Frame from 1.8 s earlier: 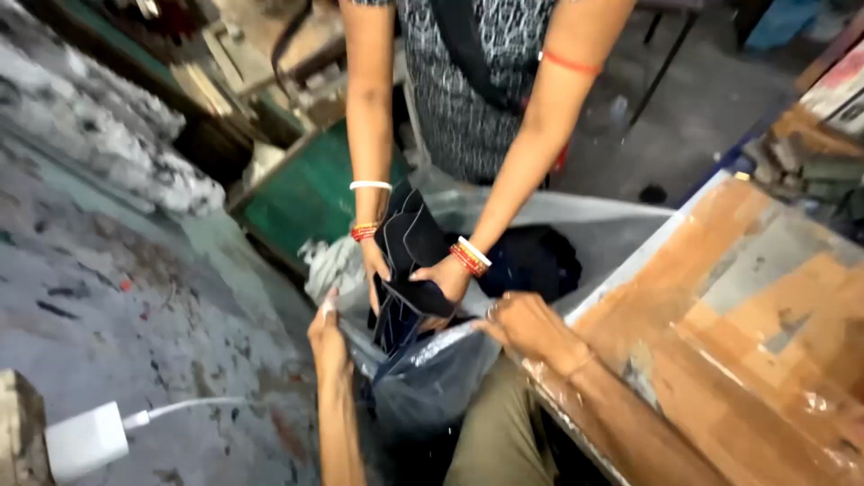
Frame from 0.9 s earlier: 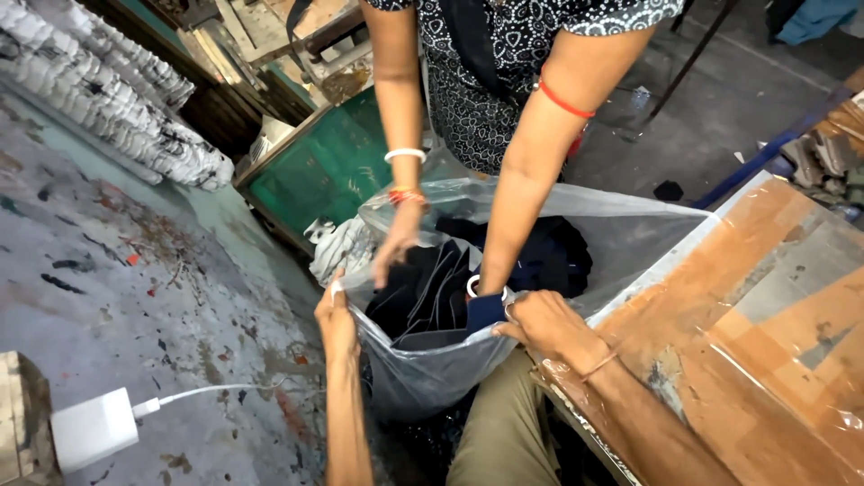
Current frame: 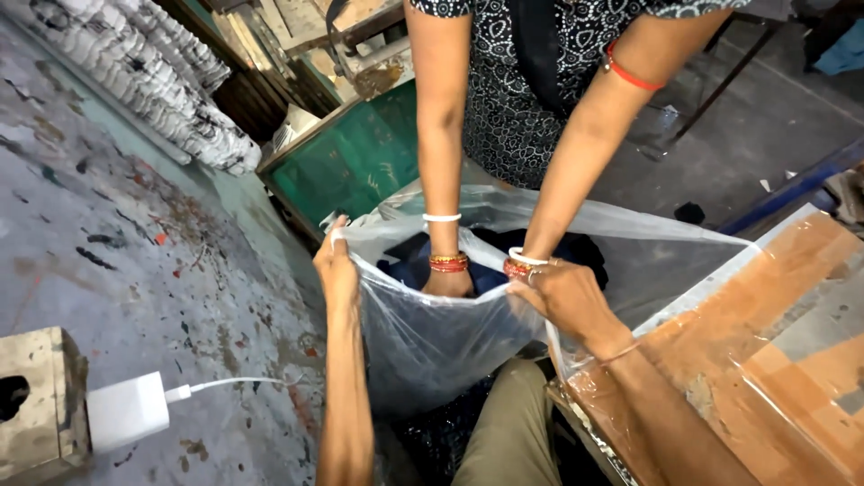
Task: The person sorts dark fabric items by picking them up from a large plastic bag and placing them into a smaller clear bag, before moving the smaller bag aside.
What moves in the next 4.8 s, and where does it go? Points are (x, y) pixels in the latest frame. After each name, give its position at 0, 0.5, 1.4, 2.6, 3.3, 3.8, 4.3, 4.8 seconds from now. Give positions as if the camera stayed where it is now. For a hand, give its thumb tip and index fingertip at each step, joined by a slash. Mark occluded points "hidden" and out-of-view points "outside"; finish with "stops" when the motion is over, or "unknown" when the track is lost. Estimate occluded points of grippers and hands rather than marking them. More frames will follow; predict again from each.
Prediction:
small clear plastic bag: (435, 324) (440, 316) (415, 300) (416, 326) (416, 332) (424, 326) (429, 343) (430, 345)
left hand: (339, 235)/(344, 218) (352, 277)/(357, 264) (318, 228)/(325, 211) (362, 355)/(356, 336) (357, 369)/(353, 355) (367, 366)/(359, 351) (362, 364)/(357, 351) (367, 365)/(365, 350)
right hand: (510, 291)/(521, 275) (512, 328)/(532, 317) (485, 272)/(506, 268) (509, 317)/(507, 317) (484, 343)/(483, 338) (499, 374)/(490, 366) (507, 368)/(510, 373) (502, 371)/(506, 367)

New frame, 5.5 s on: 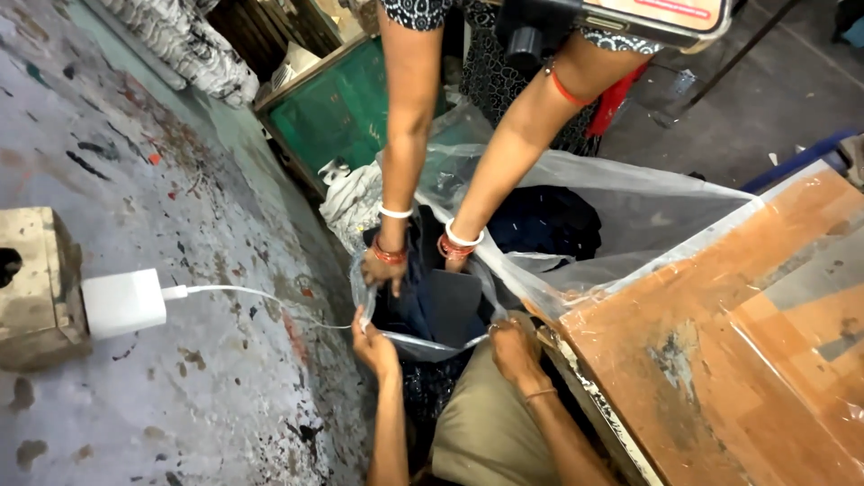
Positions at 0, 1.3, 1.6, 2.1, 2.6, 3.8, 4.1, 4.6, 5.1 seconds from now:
small clear plastic bag: (429, 300) (417, 270) (415, 270) (420, 276) (426, 287) (426, 276) (424, 273) (433, 269) (433, 273)
left hand: (368, 323)/(361, 306) (380, 289)/(365, 294) (385, 318)/(374, 313) (371, 322)/(367, 321) (372, 325)/(365, 323) (362, 320)/(365, 319) (367, 326)/(366, 322) (373, 323)/(372, 320) (376, 329)/(375, 326)
right hand: (502, 335)/(498, 334) (477, 345)/(480, 346) (476, 355)/(476, 353) (501, 320)/(495, 316) (511, 309)/(516, 303) (507, 335)/(513, 324) (512, 336)/(511, 325) (515, 339)/(521, 328) (517, 340)/(521, 329)

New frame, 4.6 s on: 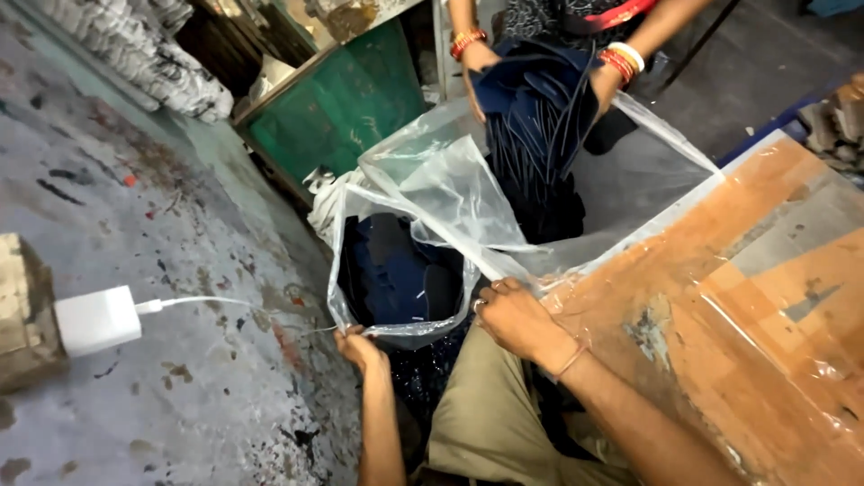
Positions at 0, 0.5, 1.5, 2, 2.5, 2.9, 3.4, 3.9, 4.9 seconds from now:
small clear plastic bag: (402, 267) (402, 271) (398, 309) (396, 310) (400, 302) (394, 297) (401, 288) (408, 287) (411, 286)
left hand: (354, 327)/(353, 323) (358, 332)/(356, 329) (338, 354)/(345, 351) (352, 358)/(339, 355) (362, 351)/(350, 349) (363, 351)/(358, 346) (361, 343)/(358, 335) (368, 338)/(363, 328) (366, 334)/(363, 327)
right hand: (480, 326)/(485, 315) (482, 327)/(486, 316) (465, 332)/(458, 309) (469, 337)/(476, 333) (474, 321)/(474, 313) (473, 311)/(471, 309) (477, 313)/(473, 310) (477, 312)/(474, 307) (475, 307)/(472, 303)

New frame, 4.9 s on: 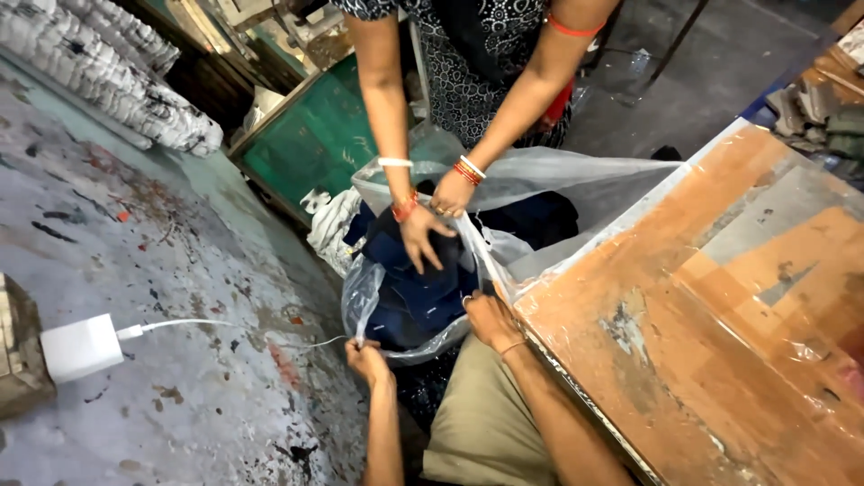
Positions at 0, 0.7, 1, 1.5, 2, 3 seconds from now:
left hand: (370, 345)/(367, 338) (362, 349)/(361, 342) (362, 342)/(358, 348) (380, 330)/(373, 337) (395, 325)/(383, 331) (491, 365)/(478, 336)
right hand: (476, 311)/(473, 308) (469, 315)/(469, 312) (470, 311)/(475, 314) (483, 314)/(480, 312) (452, 333)/(453, 315) (502, 255)/(505, 254)

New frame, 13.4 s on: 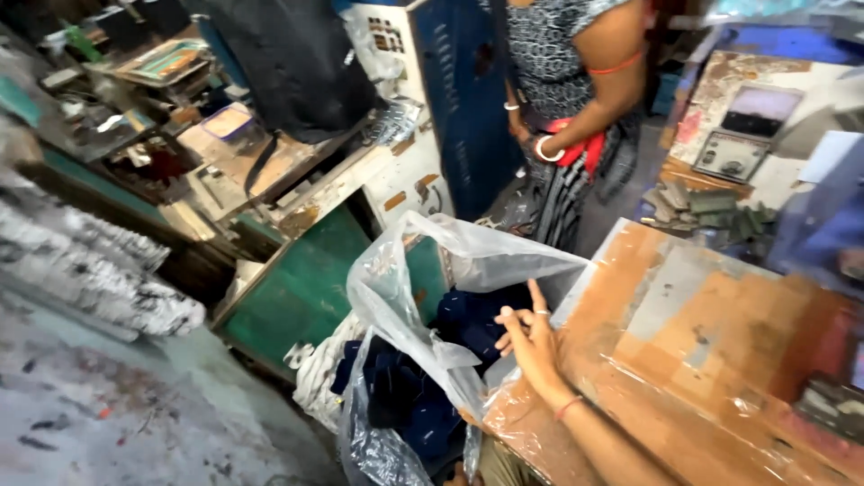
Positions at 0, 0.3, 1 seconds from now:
right hand: (507, 312)/(533, 280) (481, 330)/(483, 302) (471, 364)/(470, 360)

